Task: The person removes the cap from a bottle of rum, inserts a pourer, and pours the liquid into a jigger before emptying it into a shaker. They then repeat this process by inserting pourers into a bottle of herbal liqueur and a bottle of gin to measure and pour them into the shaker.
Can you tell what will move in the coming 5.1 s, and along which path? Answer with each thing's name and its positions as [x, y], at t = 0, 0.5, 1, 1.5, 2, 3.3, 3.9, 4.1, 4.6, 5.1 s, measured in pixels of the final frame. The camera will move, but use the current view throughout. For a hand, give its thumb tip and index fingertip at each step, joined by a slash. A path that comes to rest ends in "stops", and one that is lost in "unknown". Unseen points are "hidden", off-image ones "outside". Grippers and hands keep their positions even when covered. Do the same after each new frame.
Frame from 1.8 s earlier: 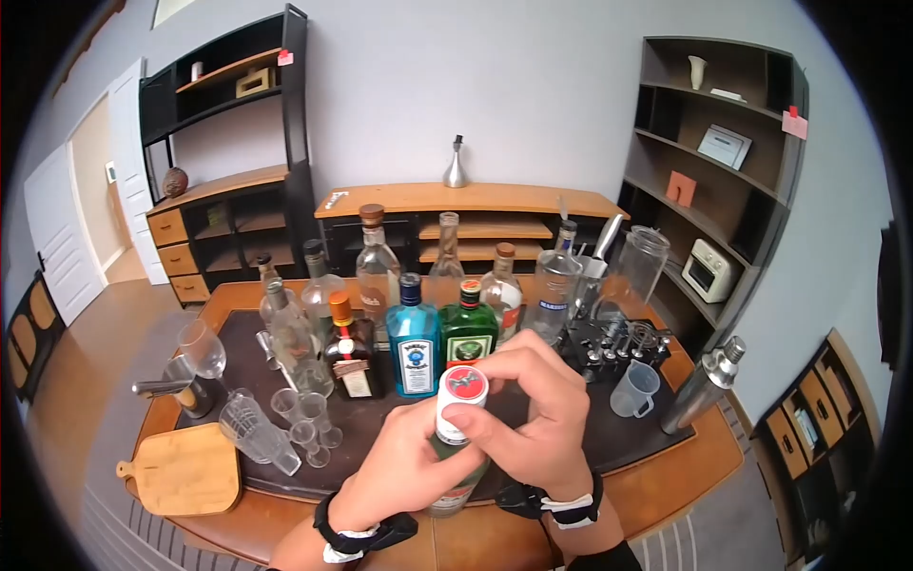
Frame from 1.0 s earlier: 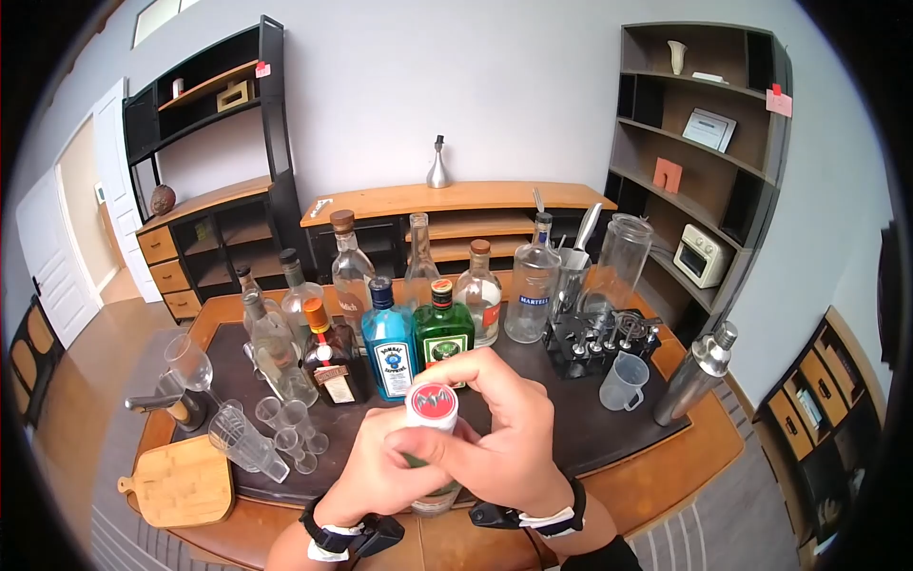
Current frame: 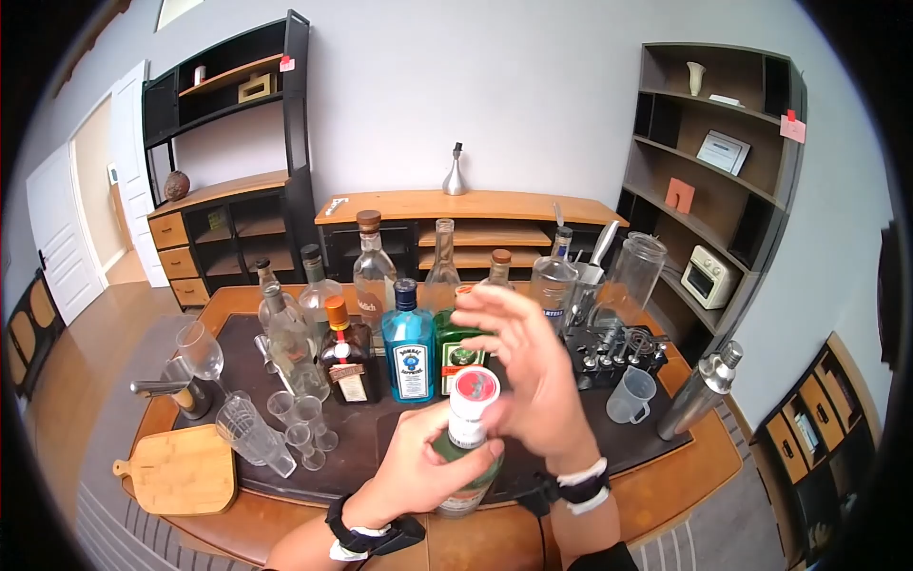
Bacardi rum bottle: [462, 468] [471, 455] [465, 440] [463, 443] [459, 448] [459, 448] [459, 448] [469, 425] [481, 414] [532, 380]
white and red rum bottle cap: [475, 390] [482, 391] [475, 360] [549, 397] [411, 474] [249, 524] [245, 504] stops
left hand: [497, 446]/[493, 425] [499, 447]/[497, 422] [492, 435]/[488, 410] [492, 432]/[479, 380] [458, 507]/[386, 438] [261, 533]/[240, 511] [435, 488]/[400, 408] [473, 461]/[472, 407] [498, 443]/[487, 362] [505, 430]/[490, 364]
right hand: [469, 381]/[486, 289] [510, 340]/[512, 272] [490, 376]/[471, 320] [535, 451]/[549, 351] [406, 477]/[427, 467] [554, 438]/[541, 396] [454, 403]/[490, 309] [434, 402]/[466, 326] [469, 369]/[476, 354] [524, 315]/[533, 316]

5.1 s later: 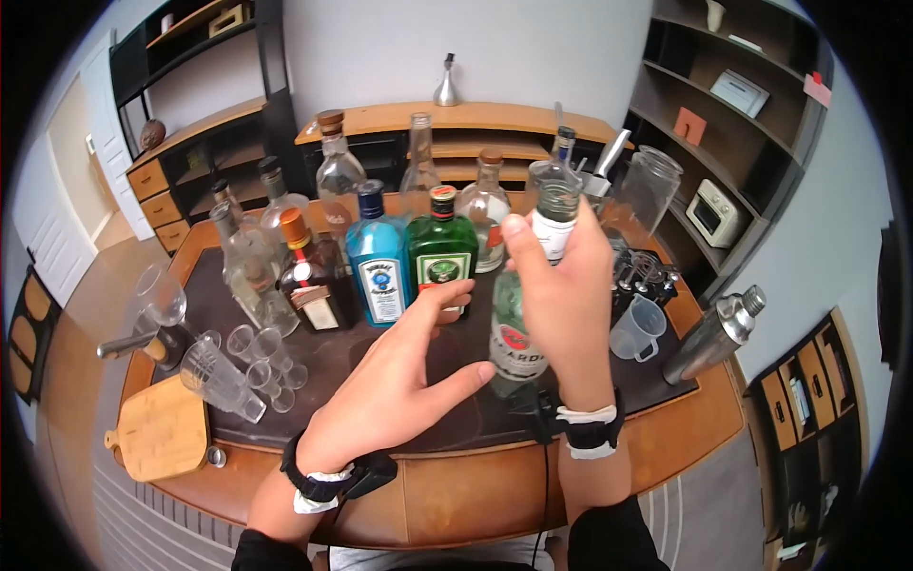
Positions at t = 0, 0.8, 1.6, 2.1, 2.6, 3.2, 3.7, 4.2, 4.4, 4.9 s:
Bacardi rum bottle: [524, 307] [445, 361] [445, 349] [443, 344] [442, 345] [436, 347] [443, 353] [505, 339] [552, 331] [548, 324]
metal pourer with black stopper: hidden hidden [652, 264] [629, 130] [443, 166] [437, 198] [448, 191] [574, 151] [596, 167] [619, 173]
left hand: [486, 373]/[468, 283] [471, 358]/[447, 300] [464, 330]/[443, 282] [469, 332]/[445, 285] [470, 336]/[443, 288] [465, 339]/[435, 294] [471, 336]/[440, 287] [383, 307]/[374, 293] [324, 288]/[314, 276] [460, 379]/[466, 378]
right hand: [513, 218]/[526, 220] [475, 251]/[490, 199] [650, 264]/[657, 268] [682, 106]/[659, 110] [447, 84]/[456, 112] [427, 158]/[443, 163] [425, 181]/[449, 178] [512, 244]/[518, 231] [556, 240]/[564, 236] [555, 263]/[572, 245]

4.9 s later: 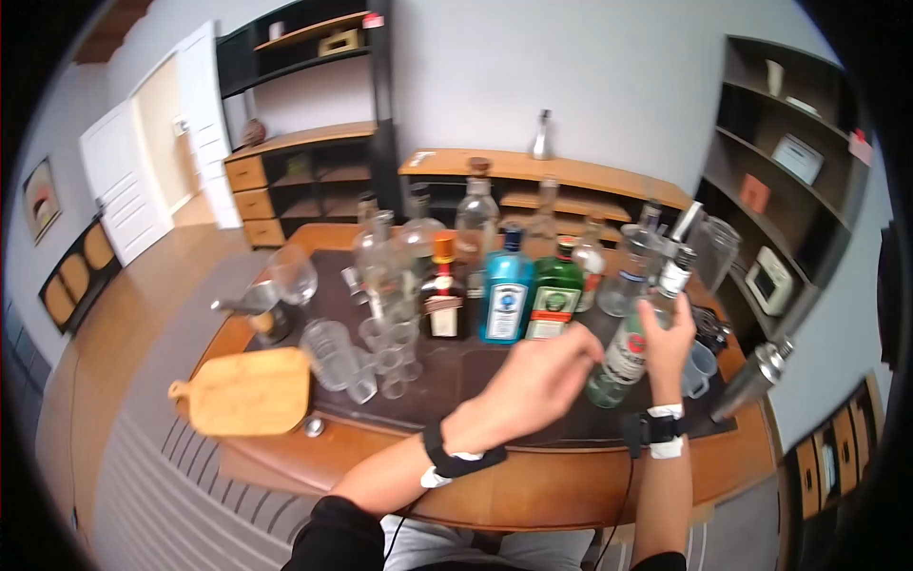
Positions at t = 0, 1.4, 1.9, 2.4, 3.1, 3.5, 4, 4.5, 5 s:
Bacardi rum bottle: [632, 347] [635, 340] [638, 339] [638, 339] [666, 406] [661, 432] [671, 422] stops
metal pourer with black stopper: [690, 240] [693, 239] [691, 235] [691, 235] [651, 334] [589, 386] [581, 388] stops
clear plastic jigger: [374, 337] [373, 333] [318, 236] [532, 363] [523, 391] stops
left hand: [589, 360]/[596, 356] [377, 346]/[383, 312] [292, 192]/[290, 198] [535, 354]/[534, 331] [525, 396]/[539, 374] stops
right hand: [643, 301]/[654, 290] [658, 305]/[656, 286] [657, 302]/[655, 288] [634, 324]/[665, 293] [642, 430]/[682, 366] [666, 455]/[663, 393] [677, 451]/[660, 388] [683, 444]/[657, 381] [683, 446]/[661, 382]

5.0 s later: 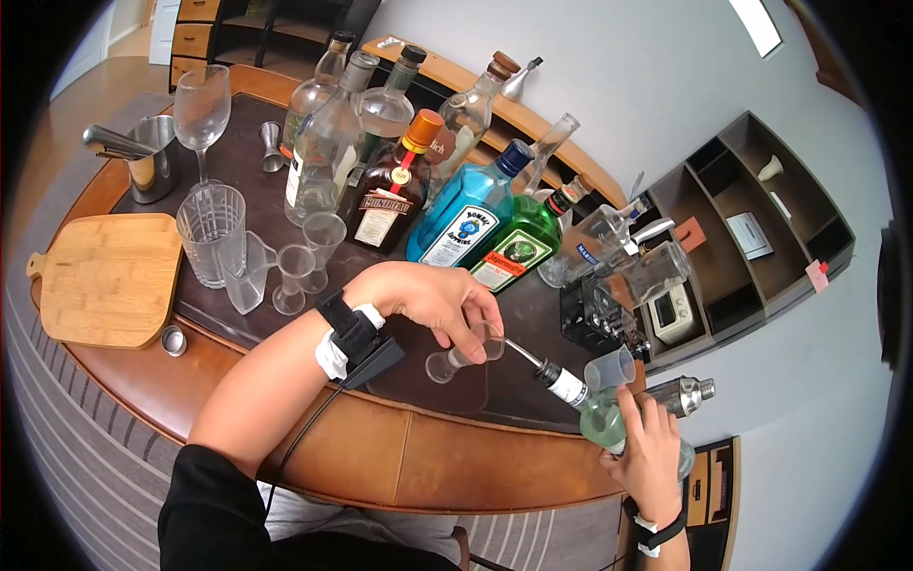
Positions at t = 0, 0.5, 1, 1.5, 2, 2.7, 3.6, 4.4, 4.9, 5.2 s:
Bacardi rum bottle: [613, 423] [579, 418] [611, 298] [591, 272] stops
metal pourer with black stopper: [532, 360] [537, 349] [720, 257] [674, 212] stops
clear plastic jigger: [464, 354] [463, 353] [465, 348] [469, 352] [471, 352] [426, 310] [421, 302] stops
steel shaker cup: [659, 401] [659, 401] [659, 401] [659, 401] [659, 401] [659, 401] [620, 406] [564, 377] stops
steel shaker strainer lid: [688, 394] [688, 394] [688, 394] [688, 394] [688, 394] [688, 394] [662, 382] [600, 349] stops
small steel shaker cap: [706, 388] [706, 388] [706, 388] [706, 388] [706, 388] [706, 388] [693, 367] [662, 332] [673, 387] [596, 413]
left hand: [475, 364]/[493, 338] [474, 363]/[491, 339] [477, 359]/[493, 334] [484, 365]/[498, 341] [493, 366]/[498, 338] [448, 314]/[452, 280] [572, 400]/[629, 326] [584, 403]/[608, 317] [580, 404]/[601, 312] [583, 404]/[601, 310]
right hand: [618, 455]/[625, 388] [573, 447]/[598, 382] [596, 291]/[658, 282] [575, 270]/[640, 259] [532, 464]/[545, 440] [700, 400]/[723, 414] [629, 409]/[679, 365] [675, 347]/[673, 316] [691, 384]/[672, 367] [589, 422]/[602, 407]

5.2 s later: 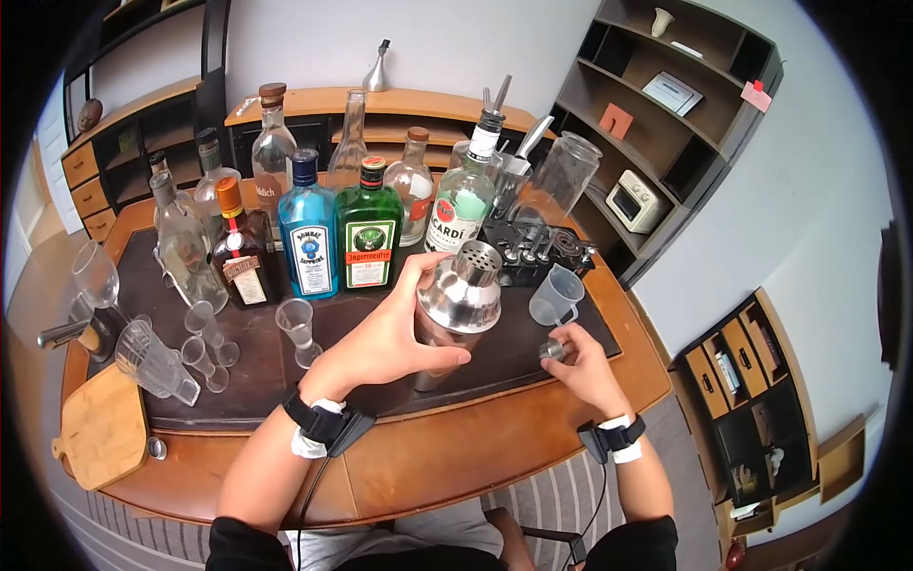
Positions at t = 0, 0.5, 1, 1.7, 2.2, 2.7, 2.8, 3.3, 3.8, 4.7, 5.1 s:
clear plastic jigger: [300, 331] [300, 331] [300, 331] [300, 331] [300, 331] [300, 331] [300, 331] [307, 340] [377, 281] [391, 254] [416, 242]
steel shaker cup: [444, 347] [447, 343] [443, 327] [447, 327] [447, 324] [446, 317] [448, 291] [465, 310] [477, 311] stops
steel shaker strainer lid: [464, 290] [464, 284] [562, 270] [579, 330] [560, 338] stops
left hand: [468, 364]/[449, 255] [472, 355]/[449, 253] [459, 356]/[443, 241] [461, 350]/[445, 264] [464, 354]/[445, 267] [311, 321]/[276, 254] [287, 328]/[271, 262] [321, 348]/[308, 322] [392, 267]/[367, 226] [419, 227]/[408, 215] [449, 241]/[432, 217]
right hand: [545, 364]/[553, 342] [435, 347]/[495, 258] [553, 297]/[583, 252] [561, 353]/[579, 307] [541, 360]/[565, 302] [427, 327]/[470, 260] [428, 299]/[473, 234] [441, 331]/[486, 260] [551, 177]/[538, 166] [475, 323]/[469, 260] [478, 326]/[467, 264]

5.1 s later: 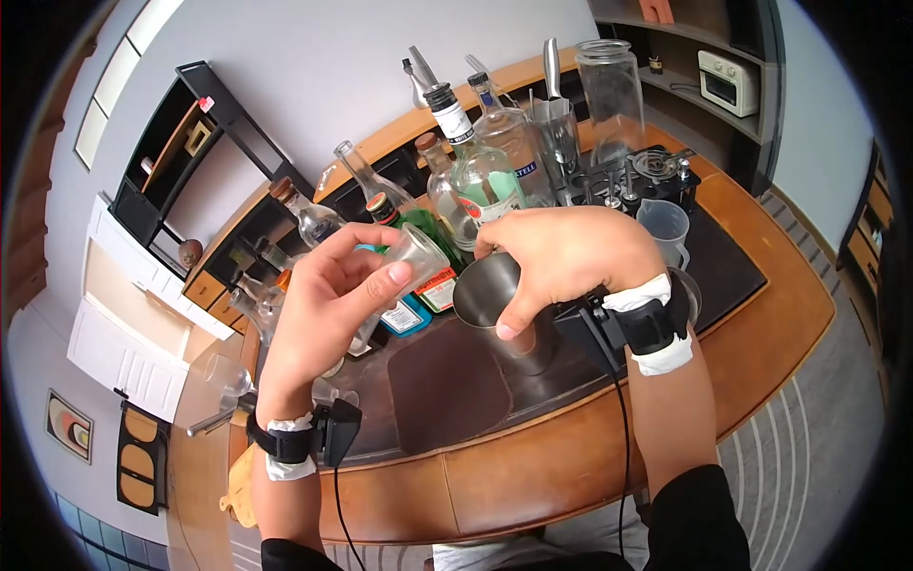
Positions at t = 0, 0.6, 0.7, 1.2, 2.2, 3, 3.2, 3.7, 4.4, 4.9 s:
clear plastic jigger: [399, 274] [390, 241] [383, 224] [417, 221] [341, 371] [402, 383] [393, 385] hidden hidden hidden
steel shaker cup: [504, 310] [504, 312] [503, 312] [504, 312] [491, 313] [515, 292] [496, 297] [481, 325] stops
left hand: [406, 267]/[401, 242] [400, 243]/[379, 218] [393, 229]/[371, 202] [424, 238]/[399, 213] [344, 370]/[316, 345] [402, 391]/[382, 354] [400, 394]/[376, 347] [411, 321]/[374, 267] [422, 321]/[392, 264] [423, 317]/[390, 260]
right hand: [514, 333]/[503, 257] [512, 332]/[499, 257] [512, 332]/[500, 257] [513, 331]/[502, 259] [497, 329]/[488, 255] [522, 303]/[519, 223] [496, 284]/[483, 209] [380, 314]/[375, 311] [370, 214]/[389, 197] [362, 229]/[377, 210]

